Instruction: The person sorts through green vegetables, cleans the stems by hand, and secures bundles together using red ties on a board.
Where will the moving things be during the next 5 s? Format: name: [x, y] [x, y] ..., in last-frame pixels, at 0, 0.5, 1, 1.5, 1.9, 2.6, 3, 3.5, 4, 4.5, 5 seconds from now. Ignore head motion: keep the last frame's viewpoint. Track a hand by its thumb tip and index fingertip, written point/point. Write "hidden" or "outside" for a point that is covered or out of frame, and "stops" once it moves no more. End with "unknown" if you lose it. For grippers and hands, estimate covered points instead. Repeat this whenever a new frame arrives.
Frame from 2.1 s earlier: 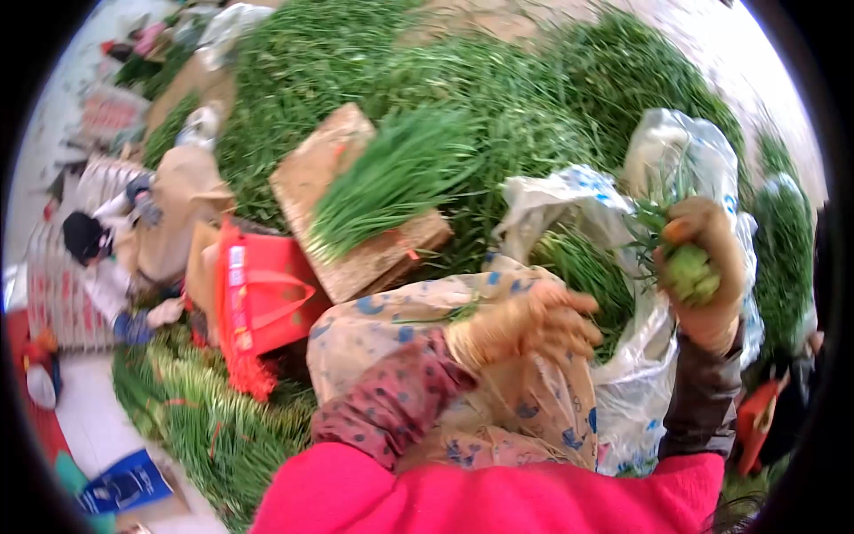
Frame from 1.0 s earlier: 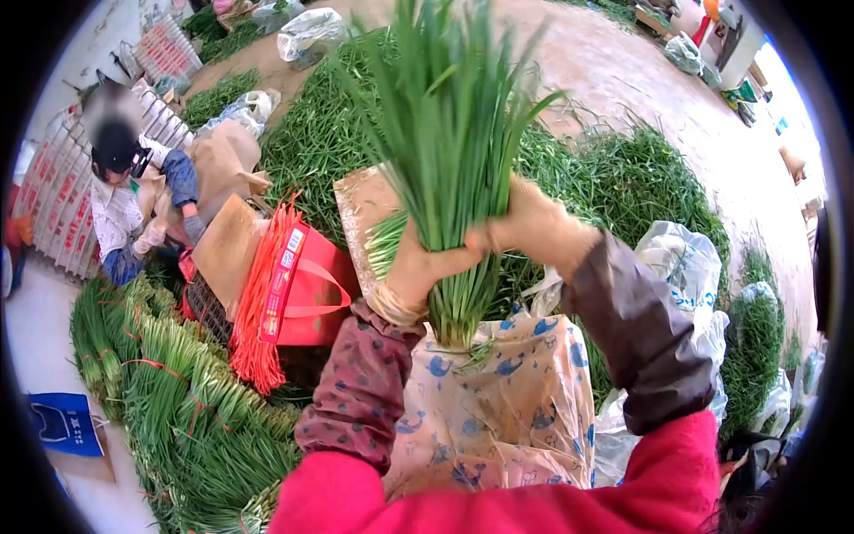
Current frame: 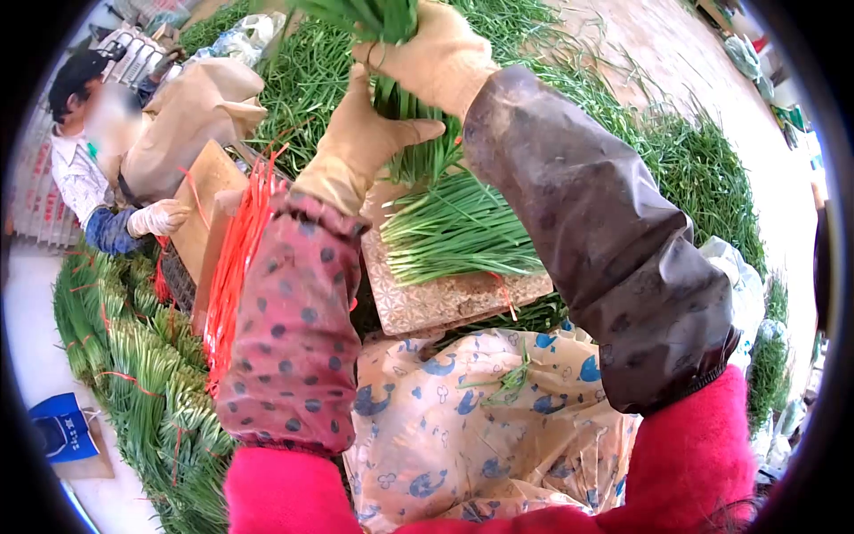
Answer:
bunch of green chives: [400, 87] outside [589, 490] [569, 476] [507, 482] [422, 521] [441, 500] [407, 496] [441, 518] [430, 506] [442, 509]
left hand: [422, 110]/[386, 68] [583, 297]/[580, 220] [538, 420]/[651, 396] outside/[577, 493] outside/[483, 504] [397, 529]/[427, 498] [358, 524]/[417, 504] [322, 523]/[375, 516] outside [341, 530]/[406, 524] [358, 530]/[428, 517]
right hand: [348, 51]/[369, 28] outside [558, 528]/outside [509, 531]/[526, 463] [638, 417]/[619, 369] outside [535, 482]/[518, 458] [612, 386]/[615, 368] [492, 466]/[489, 423] [528, 494]/[537, 468] [509, 465]/[511, 449]

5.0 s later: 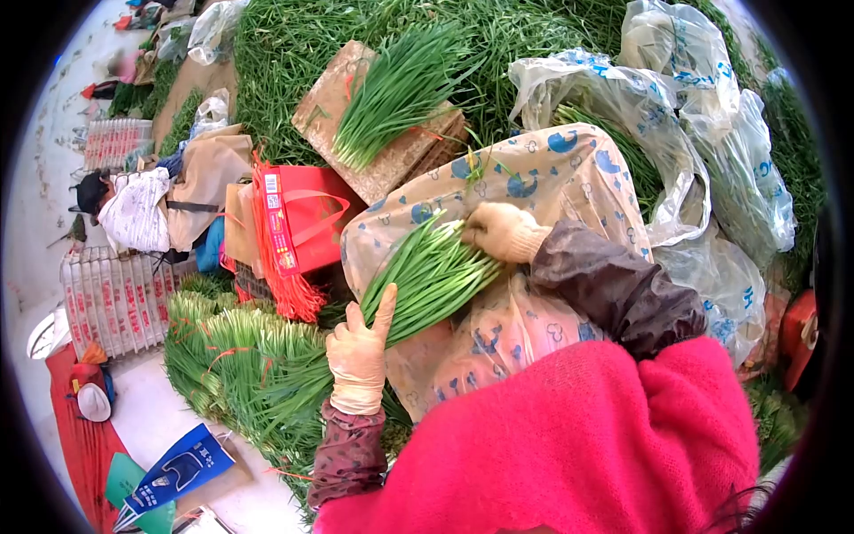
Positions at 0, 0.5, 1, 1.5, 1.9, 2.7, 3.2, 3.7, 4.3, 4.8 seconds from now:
bunch of green chives: [414, 287] [399, 293] [402, 291] [409, 292] [385, 284] [403, 281] [399, 287] [420, 289] [404, 286] [374, 258]
left hand: [358, 331]/[390, 286] [343, 340]/[366, 293] [349, 330]/[378, 283] [345, 343]/[370, 295] [379, 350]/[355, 312] [411, 360]/[434, 330] [410, 362]/[433, 334] [422, 373]/[445, 342] [412, 362]/[438, 320] [395, 338]/[414, 281]
right hand: [469, 237]/[475, 229] [522, 137]/[525, 122] [428, 244]/[430, 228] [417, 207]/[414, 194] [475, 146]/[473, 139] [446, 189]/[423, 148] [429, 197]/[427, 179] [466, 225]/[469, 243] [530, 57]/[525, 58] [402, 138]/[379, 144]

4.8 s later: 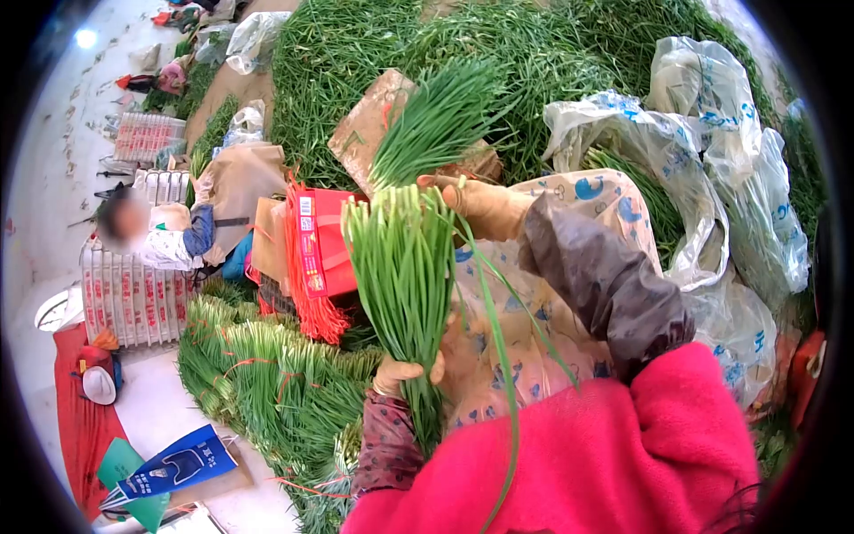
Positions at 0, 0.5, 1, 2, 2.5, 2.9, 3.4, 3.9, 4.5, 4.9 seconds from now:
bunch of green chives: [406, 294] [427, 290] [430, 283] [480, 286] [488, 267] outside [474, 281] [499, 300] [391, 244] [413, 279]
left hand: [420, 372]/[442, 318] [433, 371]/[459, 330] [438, 373]/[463, 318] [480, 265]/[455, 227] [411, 257]/[422, 244] [442, 311]/[432, 276] [430, 265]/[432, 180] [478, 265]/[481, 200] [361, 225]/[346, 184] [402, 250]/[383, 210]
right hand: [443, 186]/[419, 185] [449, 212]/[437, 196] [520, 120]/[523, 105] [483, 247]/[446, 210] [506, 185]/[498, 171] outside [407, 226]/[396, 182] [411, 227]/[391, 189] [435, 291]/[385, 172] [430, 310]/[366, 194]

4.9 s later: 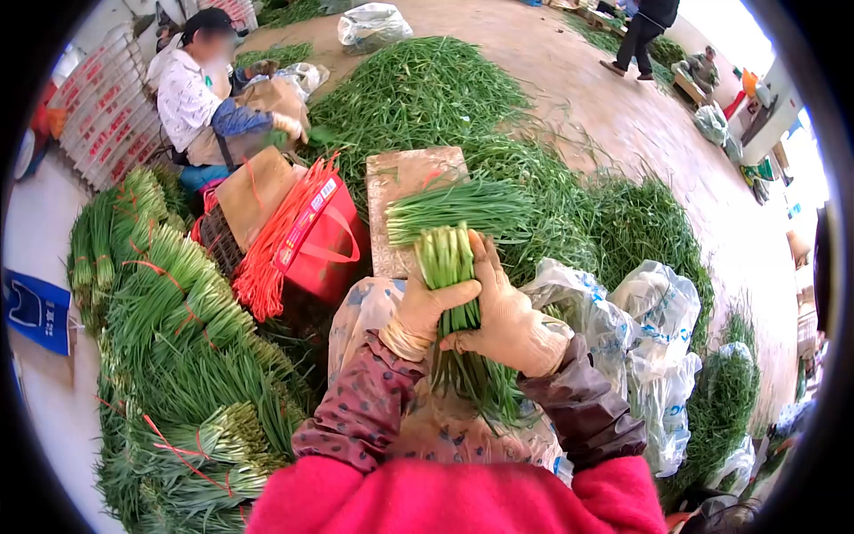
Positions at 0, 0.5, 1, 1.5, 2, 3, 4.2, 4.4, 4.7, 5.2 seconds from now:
bunch of green chives: [460, 310] [422, 297] [452, 192] [451, 203] [435, 214] [444, 219] stops
red plastic tie: [469, 257] [469, 257] [469, 257] [469, 257] [469, 257] [469, 257] [423, 177] [425, 174] [416, 173] [431, 184]
left hand: [476, 285]/[469, 250] [419, 266]/[407, 231] [446, 218]/[427, 188] [463, 248]/[437, 245] [471, 227]/[477, 229] [429, 221]/[429, 199] [433, 235]/[422, 207] [436, 237]/[424, 209] [433, 222]/[428, 202] [437, 245]/[425, 201]
right hand: [448, 341]/[480, 232] [424, 353]/[463, 240] [484, 222]/[462, 164] [465, 197]/[438, 174] [453, 211]/[431, 190] [442, 213]/[437, 199] [427, 185]/[430, 183] [428, 182]/[429, 179] [420, 183]/[418, 176] [424, 192]/[428, 192]

